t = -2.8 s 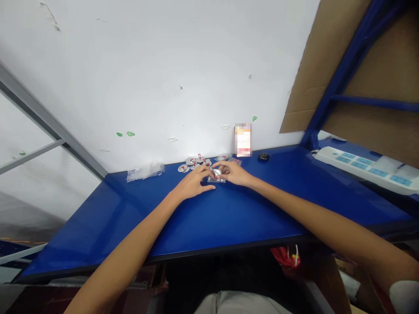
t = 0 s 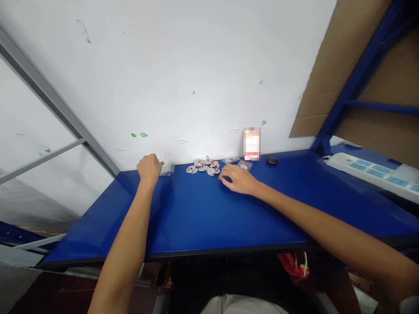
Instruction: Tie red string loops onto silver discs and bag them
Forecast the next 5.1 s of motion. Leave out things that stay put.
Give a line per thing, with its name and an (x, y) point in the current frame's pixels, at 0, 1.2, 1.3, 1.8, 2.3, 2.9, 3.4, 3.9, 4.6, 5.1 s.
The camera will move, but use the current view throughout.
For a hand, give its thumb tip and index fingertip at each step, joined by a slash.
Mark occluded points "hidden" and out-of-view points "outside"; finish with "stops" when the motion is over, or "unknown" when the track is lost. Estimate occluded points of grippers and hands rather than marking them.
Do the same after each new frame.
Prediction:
left hand: (163, 161)/(155, 161) (219, 167)/(216, 171) (217, 165)/(218, 170) (213, 176)/(225, 172) (217, 172)/(219, 170) (216, 172)/(219, 170) (216, 172)/(224, 174) (220, 177)/(226, 175) (202, 158)/(209, 164) (203, 166)/(204, 165)
right hand: (223, 178)/(220, 181) (221, 180)/(217, 164) (222, 179)/(218, 165) (222, 180)/(219, 167) (220, 179)/(218, 164) (223, 173)/(219, 165) (222, 173)/(219, 164) (221, 185)/(216, 162) (224, 181)/(222, 171) (218, 187)/(218, 178)

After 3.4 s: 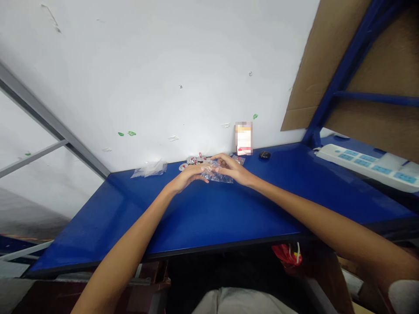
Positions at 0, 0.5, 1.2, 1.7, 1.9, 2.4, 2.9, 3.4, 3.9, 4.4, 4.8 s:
small clear plastic bag: (217, 174) (216, 171) (219, 169) (212, 174) (213, 176) (216, 172) (215, 171) (214, 173) (221, 166) (223, 170) (219, 170)
silver disc with red loop: hidden hidden hidden (192, 164) (192, 164) (203, 164) (212, 171) (214, 175) (222, 171) (224, 174) (221, 177)
left hand: (208, 170)/(216, 171) (212, 174)/(218, 172) (193, 155)/(201, 161) (196, 164)/(197, 162) (196, 162)/(196, 163) (203, 165)/(200, 160) (208, 167)/(205, 166) (213, 170)/(211, 169) (200, 159)/(202, 162) (185, 165)/(186, 163) (185, 169)/(185, 165)
right hand: (214, 170)/(211, 161) (214, 182)/(208, 158) (217, 178)/(214, 168) (211, 184)/(211, 175) (211, 185)/(210, 176) (214, 181)/(214, 170) (214, 180)/(212, 168) (213, 182)/(211, 169) (217, 164)/(214, 164) (220, 163)/(212, 166) (217, 169)/(210, 172)

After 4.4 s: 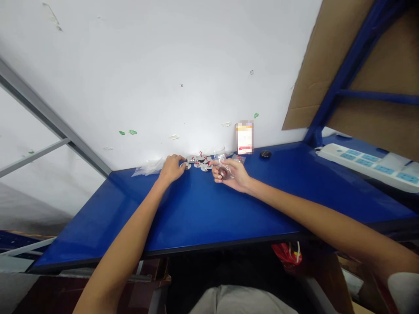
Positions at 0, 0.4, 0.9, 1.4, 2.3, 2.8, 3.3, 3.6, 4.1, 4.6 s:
small clear plastic bag: (223, 168) (219, 169) (220, 171) (219, 177) (222, 180) (224, 180) (220, 166) (218, 169) (213, 171) (217, 162)
silver disc with red loop: (224, 173) (221, 175) (222, 176) (222, 181) (225, 183) (228, 183) (224, 172) (220, 173) (215, 173) (219, 164)
silver disc with red loop: hidden (181, 164) (180, 161) (206, 168) (215, 177) (223, 180) hidden hidden hidden (221, 166)
left hand: (185, 164)/(186, 162) (185, 168)/(186, 163) (188, 163)/(186, 161) (204, 167)/(206, 166) (211, 176)/(216, 175) (214, 175)/(218, 182) (206, 160)/(208, 161) (220, 173)/(216, 173) (211, 165)/(213, 166) (203, 160)/(204, 152)
right hand: (220, 161)/(212, 165) (216, 168)/(210, 171) (216, 169)/(209, 172) (214, 174)/(206, 181) (217, 179)/(209, 185) (218, 182)/(212, 179) (217, 164)/(211, 164) (215, 164)/(214, 161) (213, 164)/(216, 162) (221, 155)/(227, 141)

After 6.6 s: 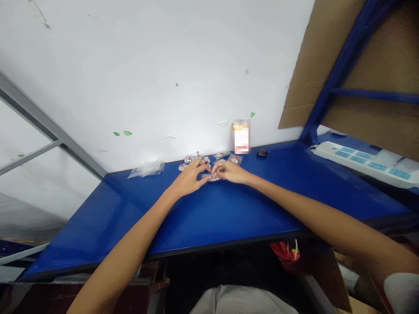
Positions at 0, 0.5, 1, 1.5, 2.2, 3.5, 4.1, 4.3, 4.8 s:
small clear plastic bag: (213, 176) (213, 172) (211, 170) (220, 161) (222, 162) (220, 163) stops
silver disc with red loop: (214, 177) (215, 171) (210, 169) (218, 158) (220, 161) (220, 164) stops
silver disc with red loop: hidden hidden (212, 170) (219, 160) hidden hidden hidden hidden hidden
small clear plastic bag: hidden hidden hidden hidden hidden hidden hidden (153, 167) (150, 151)
left hand: (211, 178)/(213, 173) (207, 173)/(209, 173) (210, 170)/(207, 170) (202, 163)/(203, 166) (186, 160)/(189, 161) (183, 161)/(186, 162) (159, 163)/(148, 160) (155, 167)/(153, 170) (147, 144)/(154, 148)
right hand: (215, 176)/(212, 175) (211, 176)/(210, 170) (211, 169)/(211, 171) (219, 157)/(217, 158) (225, 163)/(225, 161) (225, 158)/(223, 159) (220, 161)/(218, 164) (221, 162)/(217, 166) (219, 162)/(214, 163)

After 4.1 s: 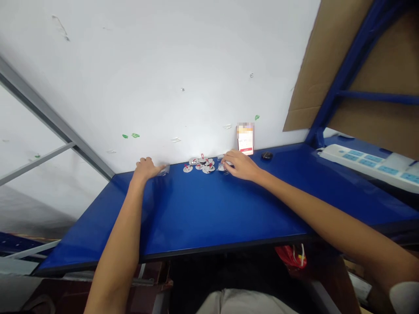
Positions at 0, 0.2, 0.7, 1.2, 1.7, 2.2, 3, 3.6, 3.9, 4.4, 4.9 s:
small clear plastic bag: hidden (158, 168) (156, 152) (213, 165) (216, 163) (217, 167) (216, 168) (218, 169) (217, 174) (217, 173) (218, 171)
left hand: (164, 164)/(154, 161) (160, 168)/(158, 170) (154, 145)/(159, 149) (212, 164)/(213, 169) (212, 167)/(213, 167) (213, 171)/(222, 168) (213, 172)/(218, 169) (212, 177)/(220, 171) (217, 183)/(222, 177) (217, 181)/(223, 182) (213, 177)/(217, 172)
right hand: (225, 163)/(222, 166) (225, 164)/(222, 168) (224, 163)/(218, 165) (214, 174)/(212, 153) (216, 175)/(216, 153) (218, 173)/(215, 159) (217, 176)/(217, 166) (218, 177)/(216, 166) (217, 183)/(214, 171) (218, 184)/(214, 173) (218, 179)/(216, 170)

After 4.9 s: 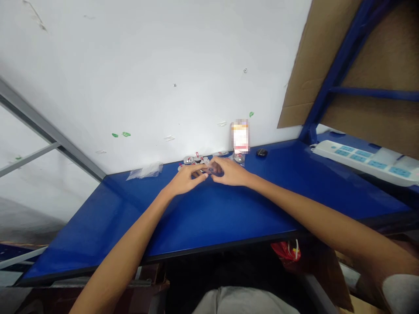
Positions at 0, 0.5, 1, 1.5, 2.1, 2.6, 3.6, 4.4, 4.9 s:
silver disc with red loop: (181, 167) (182, 167) (184, 163) (202, 169) (205, 172) (213, 167) (220, 177) stops
left hand: (208, 175)/(212, 170) (182, 167)/(182, 164) (185, 161)/(180, 163) (200, 167)/(196, 168) (204, 170)/(198, 168) (209, 173)/(209, 167) (214, 175)/(217, 167) (208, 169)/(206, 162) (184, 161)/(183, 158)
right hand: (213, 178)/(211, 169) (213, 180)/(209, 171) (213, 178)/(210, 169) (212, 178)/(210, 168) (212, 179)/(208, 167) (208, 178)/(208, 171) (224, 177)/(212, 176) (209, 181)/(204, 177) (208, 170)/(206, 175)

